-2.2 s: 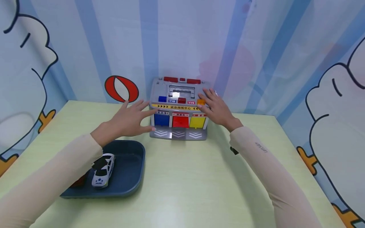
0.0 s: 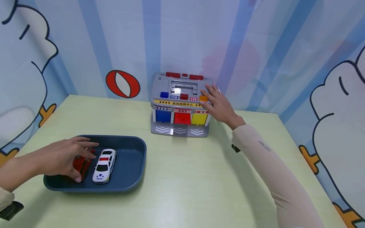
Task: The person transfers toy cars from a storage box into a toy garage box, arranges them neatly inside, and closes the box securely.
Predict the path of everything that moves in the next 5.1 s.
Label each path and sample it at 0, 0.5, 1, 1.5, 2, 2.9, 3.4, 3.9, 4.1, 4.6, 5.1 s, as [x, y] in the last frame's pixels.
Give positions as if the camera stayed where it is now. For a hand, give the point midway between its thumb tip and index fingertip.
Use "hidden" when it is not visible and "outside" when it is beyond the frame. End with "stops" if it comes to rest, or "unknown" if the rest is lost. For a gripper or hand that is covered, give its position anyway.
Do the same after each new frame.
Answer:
red toy fire truck: [82, 165] [82, 164] [82, 165] [82, 165] [83, 164] [90, 155] [108, 148] [139, 141] [151, 143] [170, 148] [180, 147]
left hand: [99, 166] [96, 170] [95, 172] [96, 172] [96, 171] [100, 164] [116, 157] [142, 153] [152, 156] [169, 159] [179, 156]

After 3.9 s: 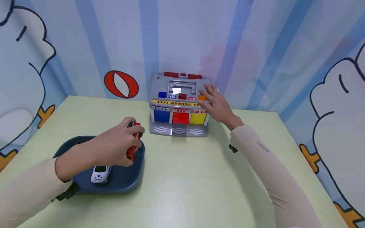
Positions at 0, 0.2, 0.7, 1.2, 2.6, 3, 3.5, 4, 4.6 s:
red toy fire truck: [133, 143] [145, 145] [165, 149] [176, 148] [182, 140] [181, 132] [180, 129] stops
left hand: [140, 153] [150, 156] [168, 159] [178, 156] [184, 146] [184, 141] stops

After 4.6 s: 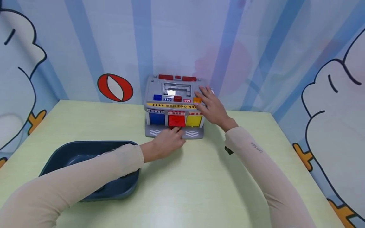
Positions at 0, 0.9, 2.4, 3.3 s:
left hand: [178, 141] [177, 141] [170, 144] [170, 142]

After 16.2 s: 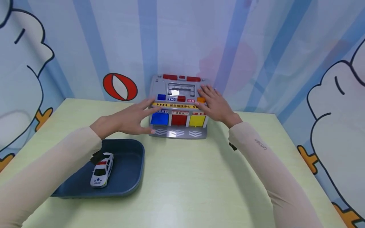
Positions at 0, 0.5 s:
left hand: [160, 119] [152, 137]

